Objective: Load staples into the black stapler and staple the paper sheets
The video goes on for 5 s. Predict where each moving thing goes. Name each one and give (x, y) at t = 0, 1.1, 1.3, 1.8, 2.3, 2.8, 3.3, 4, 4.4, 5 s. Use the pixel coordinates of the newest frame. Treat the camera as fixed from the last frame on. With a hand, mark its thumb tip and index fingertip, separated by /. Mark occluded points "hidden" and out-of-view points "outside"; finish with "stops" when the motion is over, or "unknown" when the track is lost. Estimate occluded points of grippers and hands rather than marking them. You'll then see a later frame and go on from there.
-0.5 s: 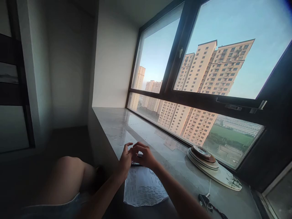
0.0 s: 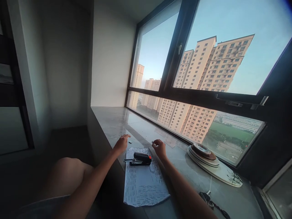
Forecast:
black stapler: (141, 159) (141, 159) (141, 159) (141, 159) (141, 159) (149, 161) (143, 165) (143, 165) (143, 165) (152, 154)
handwritten paper sheets: (143, 179) (143, 179) (143, 179) (143, 179) (143, 179) (151, 181) (153, 178) (144, 182) (140, 186) (141, 178)
small staple strip: (130, 142) (129, 150) hidden hidden hidden hidden (123, 151) (125, 144) stops
left hand: (127, 141)/(128, 138) (131, 152)/(132, 149) (131, 158)/(132, 158) (131, 161)/(134, 162) (129, 159)/(133, 157) (130, 156)/(129, 153) (128, 152)/(127, 154) (128, 156)/(131, 154) (129, 157)/(132, 154) (126, 156)/(129, 154)
right hand: (153, 144)/(153, 144) (152, 144)/(149, 144) (149, 148)/(146, 148) (148, 150)/(145, 150) (139, 163)/(140, 159) (147, 167)/(143, 160) (148, 149)/(146, 145) (140, 150)/(136, 147) (137, 148)/(134, 147) (155, 157)/(155, 155)

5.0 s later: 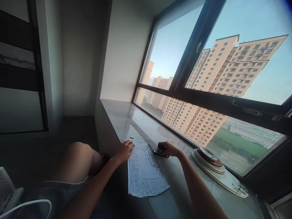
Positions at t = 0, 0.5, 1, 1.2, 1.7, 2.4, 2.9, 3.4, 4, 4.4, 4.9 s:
black stapler: (161, 150) (170, 157) (173, 160) (171, 160) (170, 161) (167, 162) stops
handwritten paper sheets: (145, 170) (145, 171) (145, 171) (145, 171) (145, 171) (144, 172) (144, 173) (145, 174) (149, 177) stops
right hand: (160, 154)/(160, 151) (160, 161)/(160, 159) (167, 161)/(169, 160) (164, 162)/(166, 160) (163, 166)/(164, 162) (161, 166)/(159, 163) (162, 169)/(158, 161) (161, 166)/(158, 162) (151, 151)/(158, 157) (147, 151)/(153, 157) (147, 152)/(152, 157)

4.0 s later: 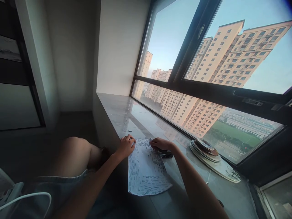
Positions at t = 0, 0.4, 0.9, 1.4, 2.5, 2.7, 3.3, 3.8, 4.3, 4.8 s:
black stapler: (164, 153) (164, 153) (164, 153) hidden (161, 153) (164, 151) (169, 132) (149, 148) stops
left hand: (134, 144)/(136, 144) (134, 145)/(135, 144) (134, 145)/(135, 144) (134, 145)/(135, 144) (134, 145)/(136, 142) (135, 147)/(137, 141) (136, 147)/(137, 141) (134, 145)/(136, 141) (136, 145)/(138, 143) (138, 151)/(139, 147)
right hand: (148, 144)/(156, 149) (144, 144)/(151, 149) (144, 145)/(149, 150) (143, 145)/(146, 150) (159, 156)/(154, 149) (165, 158)/(160, 152) (167, 133)/(166, 134) (147, 153)/(143, 147) (153, 142)/(148, 142) (154, 143)/(148, 142)

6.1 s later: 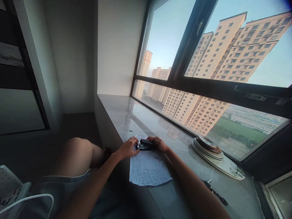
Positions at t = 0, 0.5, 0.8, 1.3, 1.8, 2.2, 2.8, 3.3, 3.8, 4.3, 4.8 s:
black stapler: (146, 145) (147, 144) (146, 145) (146, 140) (144, 136) (143, 137) (143, 137) (143, 136) (143, 137) (147, 135) (147, 145)
left hand: (140, 150)/(140, 146) (140, 150)/(140, 146) (139, 150)/(139, 146) (131, 132)/(132, 127) (126, 131)/(132, 132) (126, 131)/(132, 132) (126, 132)/(132, 132) (127, 132)/(132, 131) stops
right hand: (154, 142)/(148, 143) (153, 143)/(148, 143) (153, 140)/(148, 140) (147, 144)/(146, 140) (149, 141)/(144, 135) (149, 141)/(143, 135) (150, 140)/(142, 137) (150, 140)/(142, 136) (151, 140)/(142, 136) (151, 139)/(148, 133) (148, 149)/(148, 146)

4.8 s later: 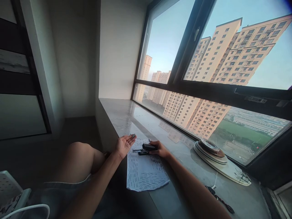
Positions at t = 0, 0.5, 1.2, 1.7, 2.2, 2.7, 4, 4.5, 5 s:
small staple strip: (132, 135) (132, 135) (132, 135) (132, 135) (132, 135) (133, 132) (131, 139) (133, 140) (135, 141)
small staple strip: (133, 136) (142, 136) (145, 138) (156, 138) (156, 139) (151, 137) stops
left hand: (129, 136)/(133, 133) (133, 134)/(140, 133) (136, 134)/(141, 132) (131, 134)/(132, 134) (132, 142)/(134, 142) (133, 137)/(136, 134) (137, 139)/(135, 137) (138, 142)/(137, 139) (138, 143)/(138, 140)
right hand: (150, 153)/(149, 150) (150, 136)/(148, 131) (146, 141)/(146, 140) (156, 138)/(157, 138) (157, 140)/(154, 137) (157, 138)/(153, 138) (150, 149)/(152, 147) stops

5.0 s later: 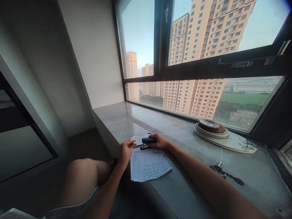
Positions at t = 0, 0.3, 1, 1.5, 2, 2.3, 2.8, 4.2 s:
left hand: (137, 144)/(136, 140) (137, 144)/(138, 144) (137, 146)/(138, 146) stops

